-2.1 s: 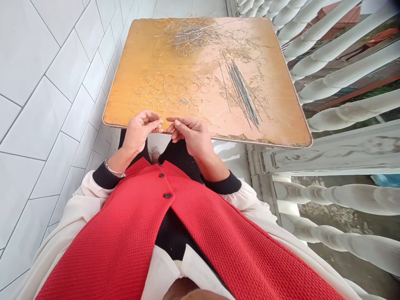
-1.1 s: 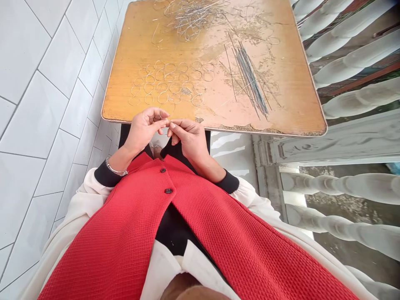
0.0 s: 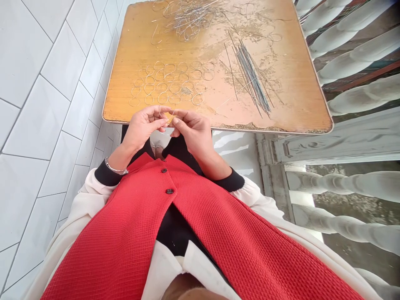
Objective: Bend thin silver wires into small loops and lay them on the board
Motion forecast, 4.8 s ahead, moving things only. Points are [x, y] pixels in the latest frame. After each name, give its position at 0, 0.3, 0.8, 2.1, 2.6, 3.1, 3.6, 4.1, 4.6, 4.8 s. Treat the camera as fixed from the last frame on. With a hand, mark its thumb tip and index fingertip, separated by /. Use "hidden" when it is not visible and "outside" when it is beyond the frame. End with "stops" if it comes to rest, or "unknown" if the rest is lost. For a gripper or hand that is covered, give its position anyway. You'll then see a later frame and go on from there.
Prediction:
left hand: [170, 119]/[170, 112] [172, 123]/[171, 112] [177, 128]/[170, 130] [170, 115]/[165, 128] [167, 110]/[163, 121] [167, 113]/[163, 121] [170, 120]/[165, 127] [170, 128]/[167, 133] [169, 109]/[163, 116] [167, 107]/[164, 115]
right hand: [172, 116]/[168, 115] [173, 109]/[172, 116] [177, 104]/[176, 112] [185, 91]/[178, 116] [171, 119]/[171, 125] [173, 116]/[174, 125] [174, 112]/[177, 122] [171, 116]/[175, 124] [167, 122]/[175, 129] [168, 120]/[174, 128]

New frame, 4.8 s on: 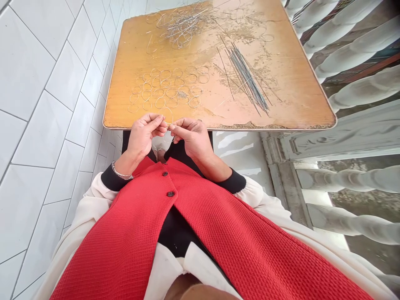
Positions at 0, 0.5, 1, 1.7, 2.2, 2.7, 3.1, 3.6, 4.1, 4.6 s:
thin silver wire: [167, 123] [170, 124] [170, 122] [167, 124] [170, 120] [171, 122] [171, 122] [170, 122] [176, 121] [174, 120]
left hand: [164, 112]/[162, 120] [171, 122]/[169, 126] [167, 124]/[165, 128] [164, 124]/[163, 130] [170, 122]/[166, 130] [168, 125]/[170, 132] [167, 127]/[169, 134] [168, 126]/[167, 132] [178, 126]/[174, 129] [174, 122]/[169, 126]
right hand: [166, 125]/[172, 132] [164, 125]/[171, 132] [169, 124]/[175, 128] [172, 124]/[166, 126] [168, 110]/[170, 118] [172, 109]/[170, 111] [171, 108]/[167, 114] [169, 109]/[167, 118] [169, 111]/[167, 120] [167, 113]/[167, 120]

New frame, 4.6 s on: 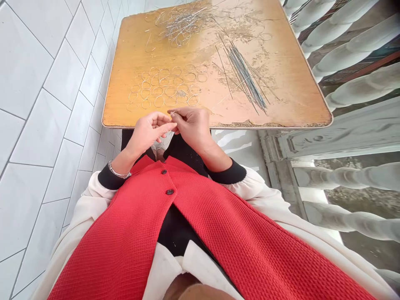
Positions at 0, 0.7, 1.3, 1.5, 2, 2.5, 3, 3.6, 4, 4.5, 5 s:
thin silver wire: [173, 119] [169, 118] [170, 121] [168, 120] [169, 119] [165, 124] [163, 121] [163, 123] [164, 120] [163, 119] [162, 118]
left hand: [173, 121]/[168, 125] [169, 117]/[163, 122] [165, 129]/[164, 133] [163, 126]/[161, 130] [162, 124]/[161, 129] [163, 120]/[161, 122] [161, 114]/[158, 117] [162, 118]/[158, 123] [161, 118]/[158, 121] stops
right hand: [166, 111]/[166, 118] [170, 111]/[168, 117] [170, 109]/[170, 114] [170, 111]/[169, 116] [173, 107]/[170, 109] [162, 126]/[167, 132] [165, 125]/[166, 129] [164, 124]/[166, 128] [166, 121]/[165, 121] [168, 121]/[160, 120] [165, 118]/[160, 121]

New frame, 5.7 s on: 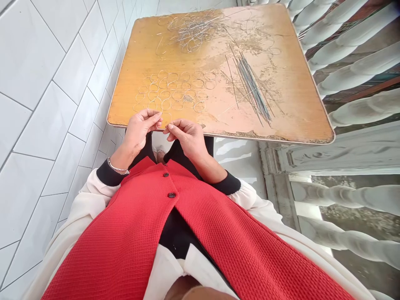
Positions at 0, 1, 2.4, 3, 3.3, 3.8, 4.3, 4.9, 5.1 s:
thin silver wire: [164, 122] [166, 125] [175, 119] [177, 119] [177, 116] [174, 114] [175, 116] [175, 120] [173, 120]
left hand: [164, 113]/[160, 115] [170, 116]/[164, 122] [171, 120]/[170, 135] [176, 121]/[174, 130] [176, 121]/[172, 122] [172, 119]/[169, 116] [174, 120]/[169, 120] stops
right hand: [166, 125]/[167, 132] [163, 128]/[168, 136] [183, 96]/[174, 110] [181, 98]/[170, 115] [176, 105]/[167, 116] [177, 104]/[174, 114] [175, 104]/[173, 113] [174, 114]/[174, 121] [172, 117]/[173, 127]

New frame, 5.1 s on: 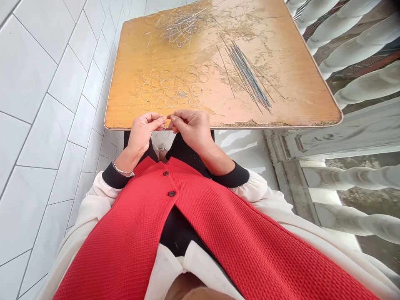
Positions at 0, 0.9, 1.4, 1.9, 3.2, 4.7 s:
left hand: [167, 117]/[163, 122] [170, 115]/[165, 122] [167, 126]/[166, 129] [170, 125]/[168, 129] [169, 129]/[167, 129] [159, 124]/[158, 127]
right hand: [167, 116]/[169, 125] [168, 112]/[169, 116] [170, 100]/[168, 107] [170, 99]/[167, 105] [162, 111]/[159, 107] [163, 120]/[167, 126]

